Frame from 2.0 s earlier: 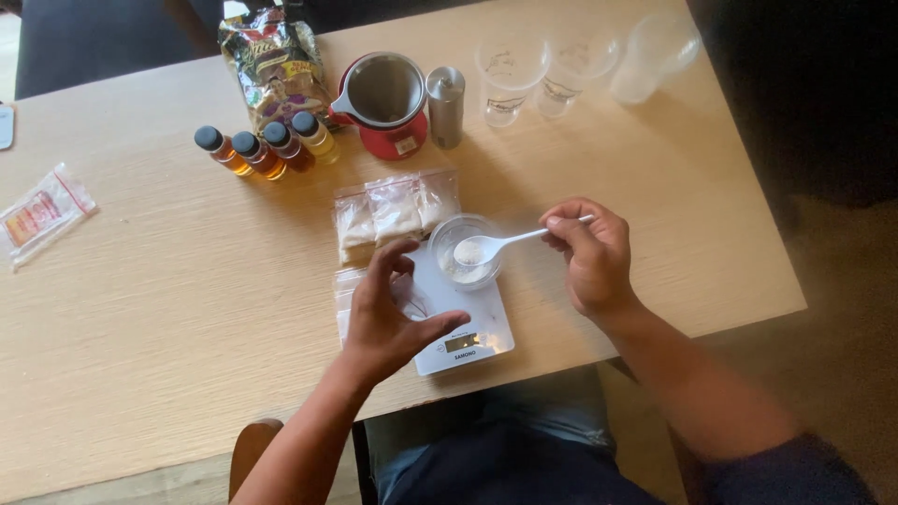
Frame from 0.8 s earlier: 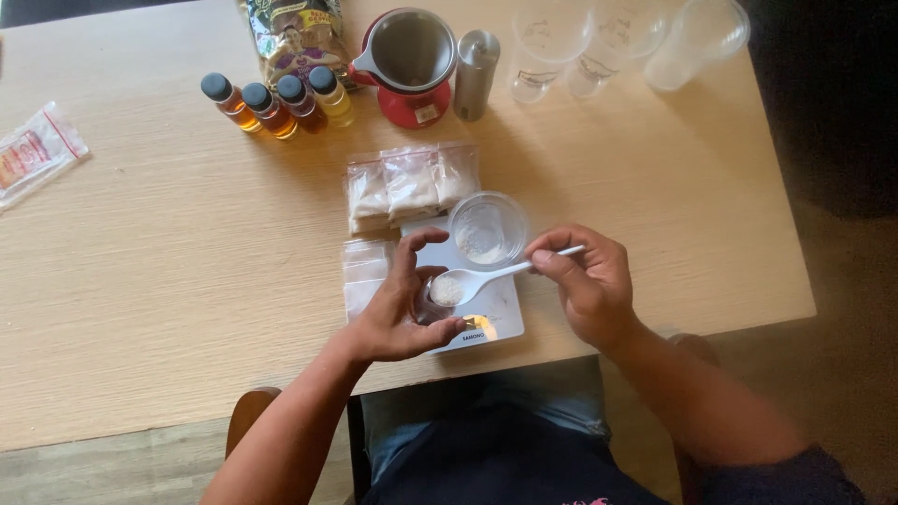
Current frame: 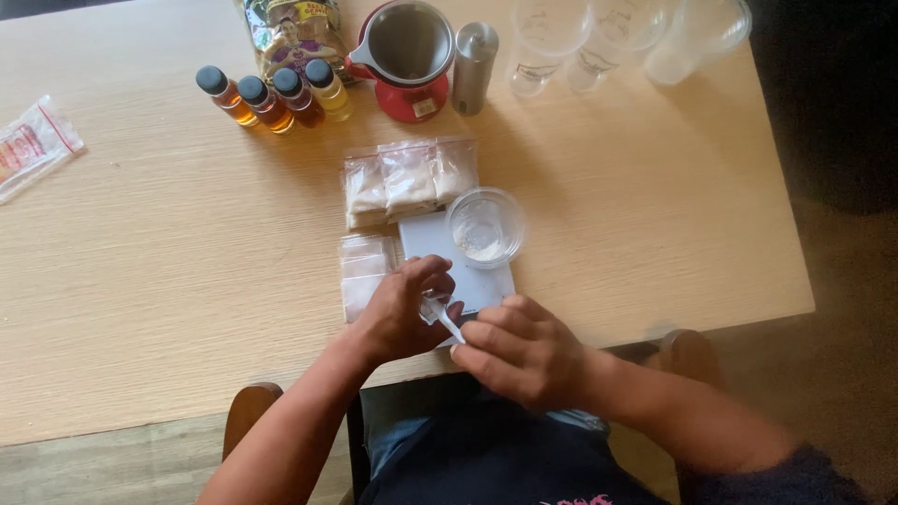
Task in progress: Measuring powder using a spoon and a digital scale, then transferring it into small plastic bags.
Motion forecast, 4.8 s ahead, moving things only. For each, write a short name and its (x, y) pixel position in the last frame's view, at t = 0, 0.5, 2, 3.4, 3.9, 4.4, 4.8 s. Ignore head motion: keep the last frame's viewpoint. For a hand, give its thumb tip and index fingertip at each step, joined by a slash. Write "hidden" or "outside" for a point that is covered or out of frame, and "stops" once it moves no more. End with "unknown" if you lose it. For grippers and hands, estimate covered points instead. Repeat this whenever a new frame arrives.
white plastic spoon: (455, 331) (464, 327) (507, 250) (501, 235) (532, 213) (605, 200) (607, 201)
clear plastic cup with powder: (484, 226) (484, 226) (479, 231) (469, 232) (494, 220) (562, 210) (564, 218)
left hand: (452, 315)/(453, 277) (463, 294)/(444, 288) (465, 261)/(468, 255) (454, 257)/(465, 253) (480, 254)/(489, 244) (559, 264)/(553, 229) (556, 284)/(553, 234)
right hand: (456, 363)/(454, 353) (487, 355)/(470, 347) (517, 279)/(512, 274) (528, 235)/(513, 232) (572, 203)/(561, 201) (659, 179)/(640, 184) (655, 180)/(639, 184)

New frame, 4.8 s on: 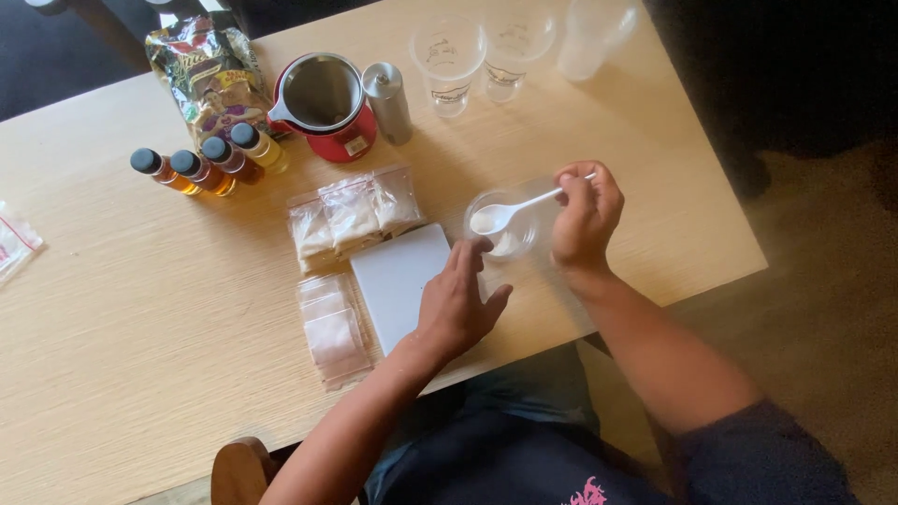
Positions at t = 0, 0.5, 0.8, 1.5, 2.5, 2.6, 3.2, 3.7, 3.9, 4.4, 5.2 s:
white plastic spoon: (530, 203) (541, 203) (534, 202) (486, 256) (459, 290) (504, 255) (455, 246) (443, 250) (435, 253) (439, 236) (448, 279)
clear plastic cup with powder: (501, 224) (489, 219) (489, 219) (489, 219) (489, 219) (489, 219) (456, 242) (431, 229) (424, 230) (428, 226) (428, 296)
small clear zip bag: hidden (431, 304) (413, 303) (421, 303) (418, 302) (413, 304) (407, 287) (403, 272) (400, 270) (404, 273) hidden
left hand: (503, 290)/(489, 243) (443, 307)/(429, 244) (442, 305)/(406, 245) (451, 318)/(422, 247) (436, 312)/(419, 253) (435, 307)/(419, 249) (441, 279)/(446, 275) (414, 272)/(423, 272) (410, 271)/(421, 270) (409, 265)/(421, 261) (412, 274)/(416, 269)
right hand: (568, 176)/(556, 183) (584, 174)/(576, 180) (586, 174)/(578, 180) (528, 225)/(516, 222) (494, 291)/(479, 283) (552, 248)/(537, 241) (464, 262)/(457, 252) (456, 275)/(446, 272) (446, 274)/(437, 275) (453, 262)/(448, 264) (467, 247)/(455, 255)

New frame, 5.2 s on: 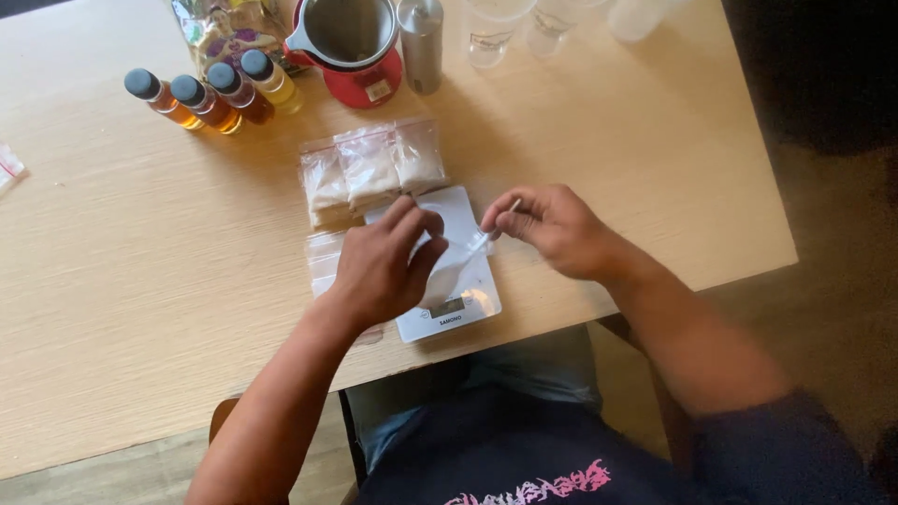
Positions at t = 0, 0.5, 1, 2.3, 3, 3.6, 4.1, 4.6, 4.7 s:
white plastic spoon: (474, 247) (473, 243) (520, 174) (561, 167) (493, 220) (557, 197) (523, 209) (483, 217) (469, 218)
clear plastic cup with powder: (452, 264) (443, 264) (467, 201) (524, 206) (524, 206) (524, 206) (515, 206) (450, 181) (452, 179)
small clear zip bag: hidden hidden hidden (440, 256) (441, 264) (436, 258) (474, 261) hidden hidden
left hand: (439, 238)/(444, 233) (425, 224)/(437, 220) (444, 232)/(453, 215) (460, 261)/(450, 201) (461, 274)/(435, 197) (451, 263)/(437, 203) (491, 259)/(506, 227) (442, 226)/(446, 220) (443, 225)/(449, 223)
right hand: (499, 214)/(484, 222) (497, 205)/(486, 208) (568, 139)/(553, 144) (609, 127)/(597, 136) (533, 181)/(518, 188) (604, 190)/(579, 186) (523, 207)/(524, 199) (482, 262)/(476, 249) (479, 262)/(467, 255)

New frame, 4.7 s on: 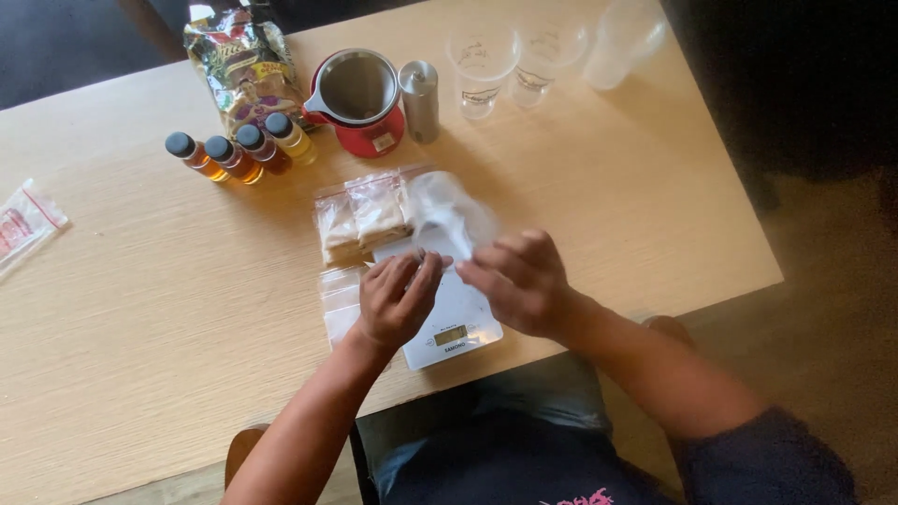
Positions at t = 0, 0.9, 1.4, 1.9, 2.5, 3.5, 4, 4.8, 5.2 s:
white plastic spoon: (464, 248) (458, 238) (459, 239) (450, 235) (468, 225) (479, 271) (478, 267) (543, 207) (555, 202)
clear plastic cup with powder: (449, 216) (446, 223) (445, 225) (442, 225) (446, 220) (457, 294) (459, 288) (517, 245) (520, 233)
left hand: (443, 257)/(448, 255) (439, 254)/(442, 253) (441, 253)/(442, 254) (439, 254)/(440, 257) (430, 254)/(441, 255) (445, 267)/(447, 255) (445, 262)/(449, 249) (493, 283)/(501, 257) (489, 298)/(484, 231)
right hand: (476, 287)/(465, 282) (470, 264)/(457, 263) (458, 265)/(452, 258) (457, 257)/(450, 255) (480, 244)/(471, 246) (482, 241)/(478, 242) (486, 235)/(483, 237) (569, 166)/(561, 172) (586, 164)/(576, 174)

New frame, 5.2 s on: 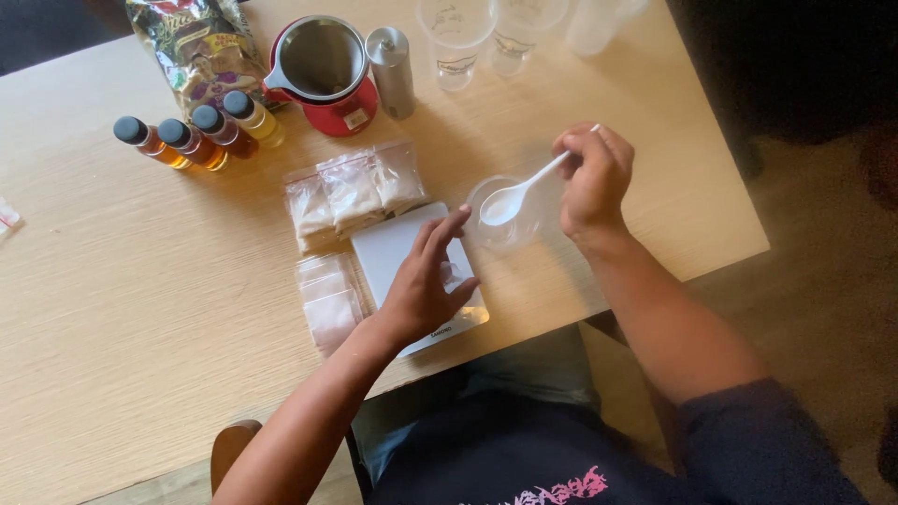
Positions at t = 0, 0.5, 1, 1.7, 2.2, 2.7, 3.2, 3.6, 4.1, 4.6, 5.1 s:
white plastic spoon: (537, 177) (500, 204) (432, 278) (523, 201) (465, 220) (467, 213) (472, 250) (466, 260) (506, 182) (538, 165) (537, 163)
clear plastic cup with powder: (504, 213) (504, 213) (504, 213) (499, 214) (446, 208) (447, 215) (452, 259) (443, 285) (470, 227) (493, 209) (493, 209)
small clear zip bag: (449, 272) (420, 275) (414, 275) hidden hidden hidden hidden hidden (424, 268) (464, 271) (426, 270)
left hand: (472, 279)/(464, 211) (445, 279)/(401, 203) (439, 276)/(392, 203) (475, 273)/(486, 226) (443, 248)/(449, 243) (436, 247)/(439, 246) (450, 278)/(444, 254) (433, 269)/(429, 249) (456, 264)/(459, 234) (490, 276)/(494, 230) (441, 278)/(436, 203)
right hand: (569, 135)/(559, 145) (537, 171)/(528, 174) (439, 288)/(427, 286) (523, 188)/(523, 194) (470, 246)/(462, 243) (477, 225)/(470, 228) (481, 229)/(473, 228) (472, 228)/(466, 230) (532, 150)/(525, 152) (567, 121)/(559, 136) (576, 117)/(563, 133)

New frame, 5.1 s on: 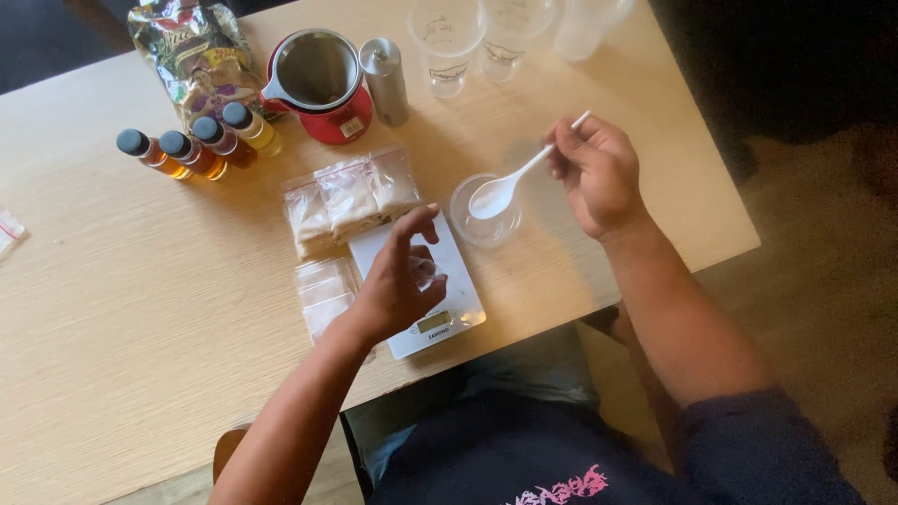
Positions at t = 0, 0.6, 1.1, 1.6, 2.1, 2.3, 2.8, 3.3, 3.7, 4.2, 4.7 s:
white plastic spoon: (528, 166) (463, 228) (456, 244) (491, 195) stops
small clear zip bag: (422, 272) (419, 276) (411, 269) (401, 261) (400, 272) (383, 286) (394, 267) (387, 251) (379, 241) (404, 269) (400, 276)
left hand: (437, 280)/(430, 206) (446, 276)/(400, 195) (436, 267)/(397, 199) (421, 260)/(382, 204) (394, 237)/(340, 201) (361, 255)/(328, 222) (382, 268)/(385, 256) (398, 274)/(397, 260) (390, 278)/(383, 260) (399, 281)/(399, 265) (379, 268)/(386, 261)
right hand: (563, 119)/(551, 135) (486, 212)/(477, 215) (474, 247)/(468, 241) (501, 200)/(510, 140) (427, 262)/(426, 235) (390, 272)/(385, 272) (413, 253)/(407, 253) (407, 255)/(401, 237) (402, 265)/(396, 249) (417, 248)/(410, 245) (413, 253)/(408, 256)

